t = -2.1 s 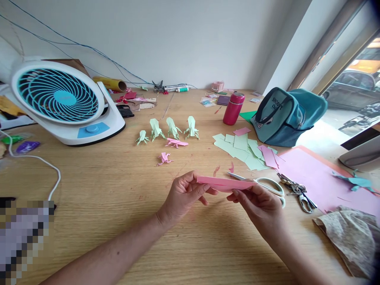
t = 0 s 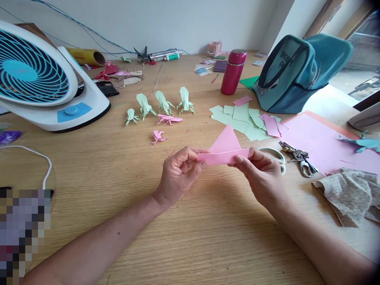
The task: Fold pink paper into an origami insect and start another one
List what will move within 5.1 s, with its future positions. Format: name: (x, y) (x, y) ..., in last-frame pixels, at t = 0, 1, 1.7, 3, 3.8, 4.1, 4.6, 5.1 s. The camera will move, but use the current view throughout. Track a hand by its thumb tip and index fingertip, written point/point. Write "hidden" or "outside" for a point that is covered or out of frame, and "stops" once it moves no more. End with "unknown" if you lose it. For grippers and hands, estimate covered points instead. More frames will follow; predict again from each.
folded pink paper: (226, 150) (214, 161) (220, 171) (231, 174) stops
left hand: (208, 162)/(203, 167) (212, 163)/(209, 168) (211, 156)/(214, 166) (213, 167)/(220, 161) (217, 171)/(222, 169) (214, 168)/(218, 167) stops
right hand: (235, 158)/(235, 162) (236, 163)/(231, 148) (228, 173)/(229, 173) (230, 166)/(230, 161) (229, 168)/(229, 166) (233, 163)/(231, 162) stops

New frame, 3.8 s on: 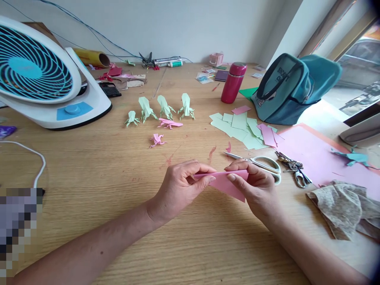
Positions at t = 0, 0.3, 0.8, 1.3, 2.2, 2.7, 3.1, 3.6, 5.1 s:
folded pink paper: (227, 183) (225, 180) (227, 181) (227, 181) (223, 188) (222, 190) (221, 193) (222, 196) (221, 190)
left hand: (215, 178)/(220, 176) (213, 175)/(217, 174) (213, 175)/(217, 174) (213, 175)/(216, 174) (216, 179)/(220, 180) (215, 180)/(219, 184) (216, 183)/(218, 189) (214, 186)/(213, 193) (217, 178)/(216, 180)
right hand: (227, 175)/(227, 174) (232, 171)/(229, 170) (233, 170)/(229, 172) (233, 170)/(231, 172) (227, 175)/(221, 176) (222, 180)/(222, 182) (222, 182)/(225, 190) (221, 185)/(223, 192) (227, 179)/(226, 185)

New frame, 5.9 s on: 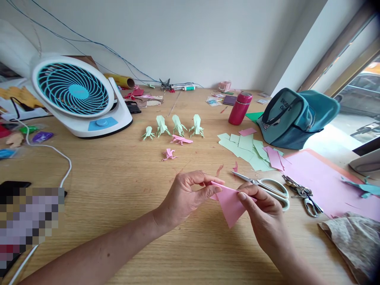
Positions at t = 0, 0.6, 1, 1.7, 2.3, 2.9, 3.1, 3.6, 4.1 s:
folded pink paper: (230, 204) (231, 201) (232, 205) (232, 213) (230, 217) (230, 217) (230, 216) (229, 217) (229, 220)
left hand: (223, 189)/(225, 185) (224, 188)/(227, 189) (231, 200)/(233, 199) (233, 203)/(234, 203) (233, 204)/(226, 210) (225, 196)/(220, 206) (228, 196)/(227, 199) (227, 202)/(224, 209) (228, 198)/(225, 206)
right hand: (239, 195)/(238, 200) (238, 196)/(238, 201) (236, 201)/(238, 210) (236, 204)/(237, 213) (233, 206)/(234, 215) (234, 201)/(234, 210) (235, 201)/(236, 210) (233, 205)/(235, 216) (233, 202)/(235, 212)

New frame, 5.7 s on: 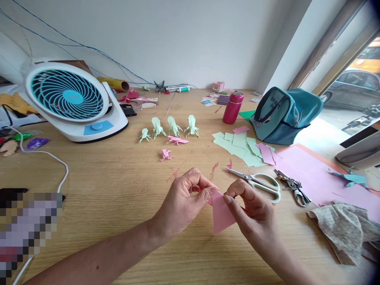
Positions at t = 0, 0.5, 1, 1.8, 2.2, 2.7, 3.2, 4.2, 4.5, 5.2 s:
folded pink paper: (221, 212) (217, 219) (212, 210) (204, 196) (206, 191) (204, 189) (204, 191) (195, 171) (206, 182) (218, 189)
left hand: (219, 188)/(217, 197) (218, 194)/(216, 202) (211, 182)/(208, 191) (201, 165)/(197, 173) (208, 168)/(205, 173) (210, 174)/(203, 172) (210, 174)/(205, 178) (199, 166)/(198, 168) (211, 179)/(206, 184) (216, 185)/(202, 201)
right hand: (226, 196)/(229, 206) (224, 199)/(226, 209) (224, 197)/(225, 207) (221, 194)/(230, 207) (226, 192)/(235, 206) (229, 190)/(233, 206) (216, 196)/(230, 214) (258, 185)/(257, 182) (219, 194)/(219, 196) (223, 185)/(223, 195)

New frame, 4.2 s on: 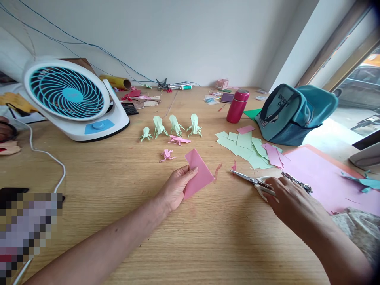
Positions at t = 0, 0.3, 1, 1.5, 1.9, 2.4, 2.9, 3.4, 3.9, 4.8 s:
folded pink paper: (198, 173) (210, 185) (223, 193) (244, 194) (224, 209) (204, 183) (196, 175) (190, 168) (192, 169) (198, 180)
white-handled scissors: (257, 182) (257, 182) (257, 182) (257, 182) (257, 182) (256, 182) (239, 196) (230, 210) (230, 207) (231, 203)
left hand: (203, 168)/(201, 170) (215, 183)/(210, 188) (221, 190)/(205, 205) (225, 210)/(222, 224) (232, 209)/(232, 204) (202, 171)/(204, 175) (192, 164)/(195, 167) (186, 159)/(189, 160) (194, 161)/(193, 161) (207, 176)/(208, 174)
right hand: (264, 189)/(263, 185) (223, 199)/(223, 201) (228, 190)/(228, 200) (256, 175)/(250, 184) (227, 194)/(229, 210) (264, 186)/(264, 185) (236, 209)/(228, 206) (240, 214)/(223, 229) (236, 210)/(221, 225) (238, 207)/(220, 216)

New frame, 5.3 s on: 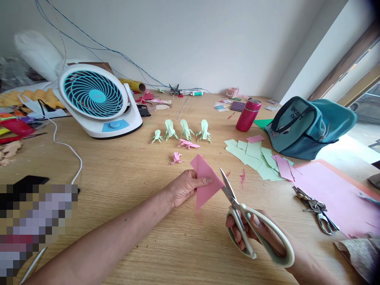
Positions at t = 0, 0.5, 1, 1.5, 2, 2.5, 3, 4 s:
left hand: (216, 182)/(215, 179) (218, 181)/(219, 183) (220, 182)/(219, 182) (218, 181)/(218, 180) (216, 181)/(216, 177) (221, 188)/(221, 184) (210, 172)/(212, 173) (213, 175)/(213, 176)
right hand: (250, 217)/(228, 223) (248, 218)/(229, 227) (248, 219)/(227, 226) (244, 217)/(228, 228) (240, 216)/(230, 232) (240, 217)/(227, 230) stops

